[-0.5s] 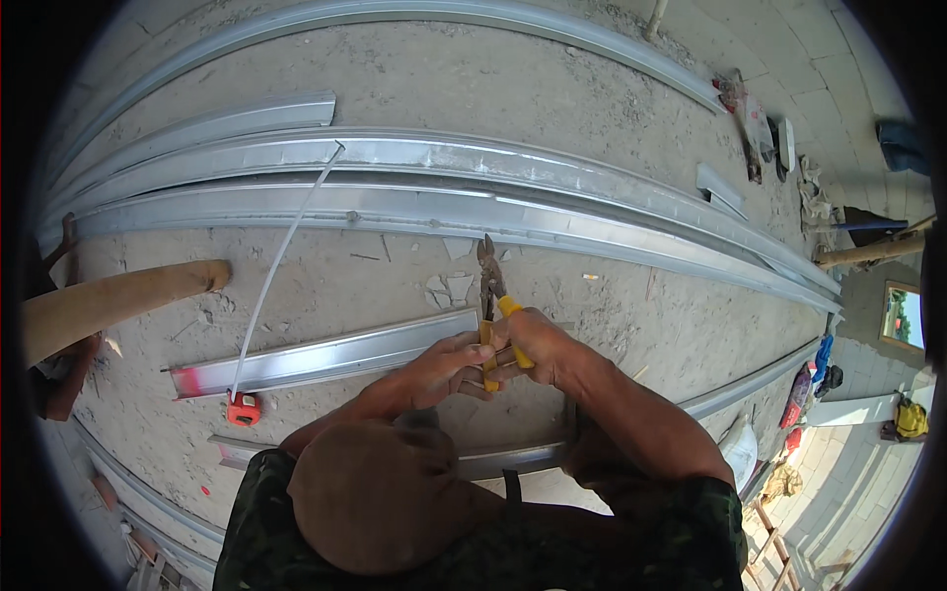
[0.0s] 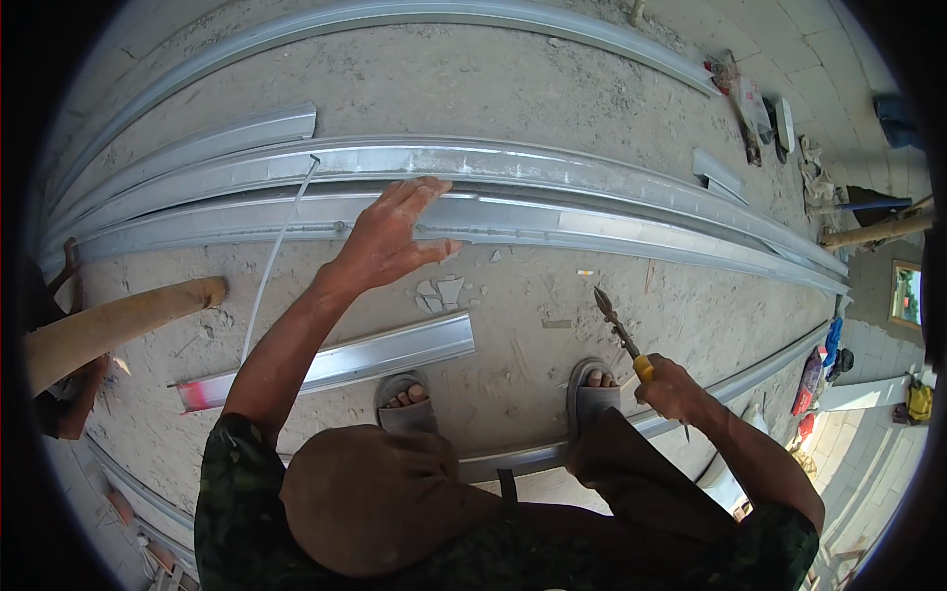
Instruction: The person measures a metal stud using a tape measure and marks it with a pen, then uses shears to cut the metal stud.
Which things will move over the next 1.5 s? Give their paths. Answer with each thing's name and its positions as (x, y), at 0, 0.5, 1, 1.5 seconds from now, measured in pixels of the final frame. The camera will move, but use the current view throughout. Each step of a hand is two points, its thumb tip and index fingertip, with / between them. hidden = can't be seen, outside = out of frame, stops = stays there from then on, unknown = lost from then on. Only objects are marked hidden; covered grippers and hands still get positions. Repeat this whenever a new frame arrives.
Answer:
yellow-handled metal shears: (629, 347) (649, 377) (639, 394) (644, 382)
long silver metal stud: (500, 220) (505, 226) (497, 227) (490, 257)
left hand: (450, 251)/(442, 191) (410, 222)/(412, 189) (410, 206)/(411, 188) (401, 252)/(407, 225)
right hand: (639, 392)/(647, 380) (638, 401)/(667, 394) (628, 406)/(654, 393) (731, 262)/(720, 266)

